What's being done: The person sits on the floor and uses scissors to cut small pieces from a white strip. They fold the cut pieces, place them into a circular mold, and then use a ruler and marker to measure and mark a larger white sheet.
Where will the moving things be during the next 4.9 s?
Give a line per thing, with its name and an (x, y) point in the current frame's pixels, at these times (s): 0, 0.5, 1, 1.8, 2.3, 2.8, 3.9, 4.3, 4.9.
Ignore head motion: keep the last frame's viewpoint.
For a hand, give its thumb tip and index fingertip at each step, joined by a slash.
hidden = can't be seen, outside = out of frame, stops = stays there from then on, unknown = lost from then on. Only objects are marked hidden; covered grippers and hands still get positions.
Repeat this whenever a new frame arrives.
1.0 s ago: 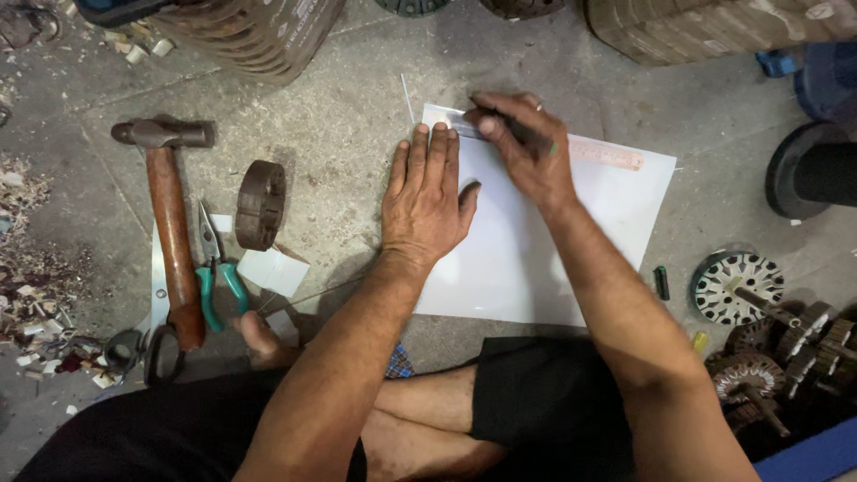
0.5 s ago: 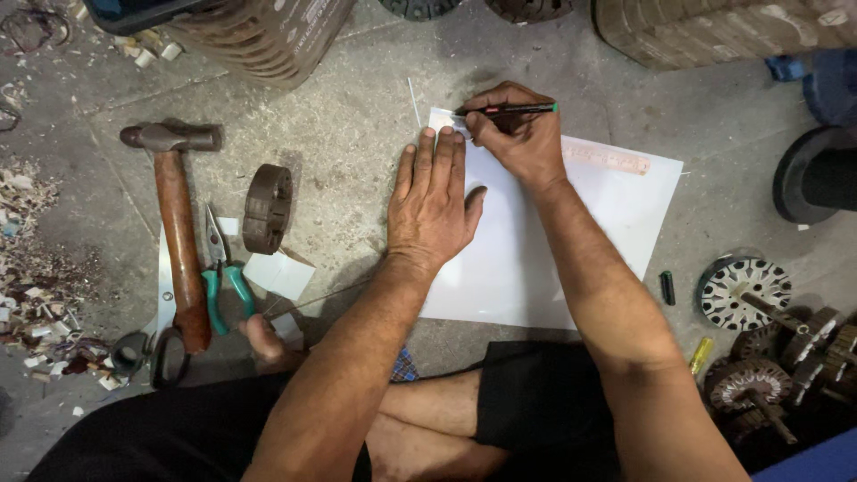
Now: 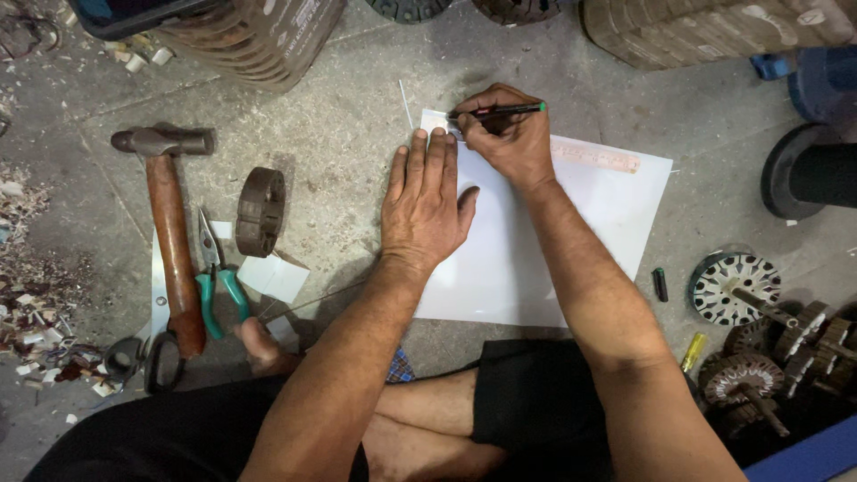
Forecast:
black marker with green end: (501, 111) (499, 113) (498, 113) (527, 127) (537, 254) (458, 287) (428, 403) (429, 399) (427, 407)
metal ruler: (533, 145) (533, 145) (533, 145) (533, 145) (521, 200) (433, 254) (429, 279) (429, 277) (431, 254)
left hand: (475, 191)/(447, 138) (475, 191)/(446, 140) (475, 192)/(445, 141) (472, 193)/(443, 140) (441, 250)/(443, 187) (410, 297)/(434, 218) (408, 311)/(427, 210) (410, 307)/(429, 206) (411, 318)/(428, 216)
right hand: (463, 120)/(462, 111) (465, 121)/(462, 113) (463, 122)/(461, 114) (499, 122)/(493, 109) (534, 262)/(530, 224) (450, 296)/(447, 272) (434, 410)/(426, 385) (428, 417)/(425, 381) (433, 412)/(425, 393)

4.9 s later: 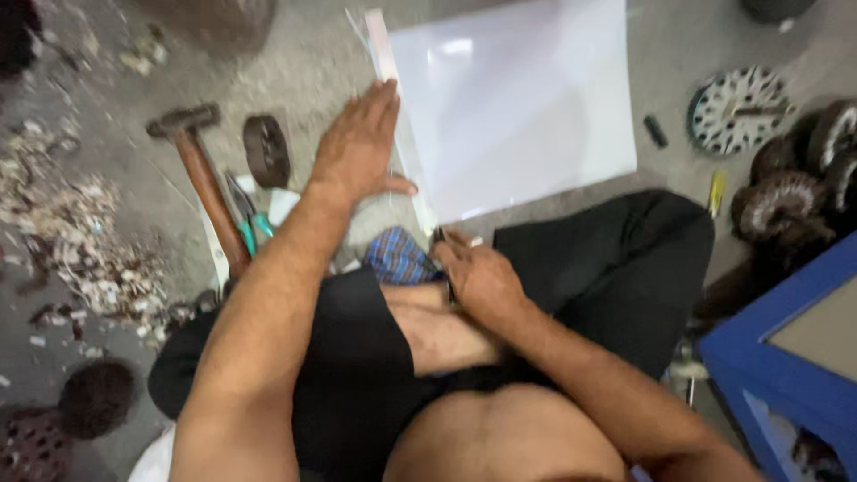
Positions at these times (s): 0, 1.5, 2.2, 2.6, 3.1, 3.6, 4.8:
black marker with green end: (446, 265) (443, 270) (443, 268) (444, 265) (444, 264) (446, 268) (441, 42)
metal ruler: (403, 127) (405, 150) (398, 127) (398, 124) (398, 125) (404, 134) (398, 126)
right hand: (452, 267)/(441, 254) (450, 270)/(436, 252) (449, 264)/(438, 252) (452, 262)/(440, 248) (453, 263)/(438, 249) (452, 270)/(443, 258) (408, 45)/(410, 36)

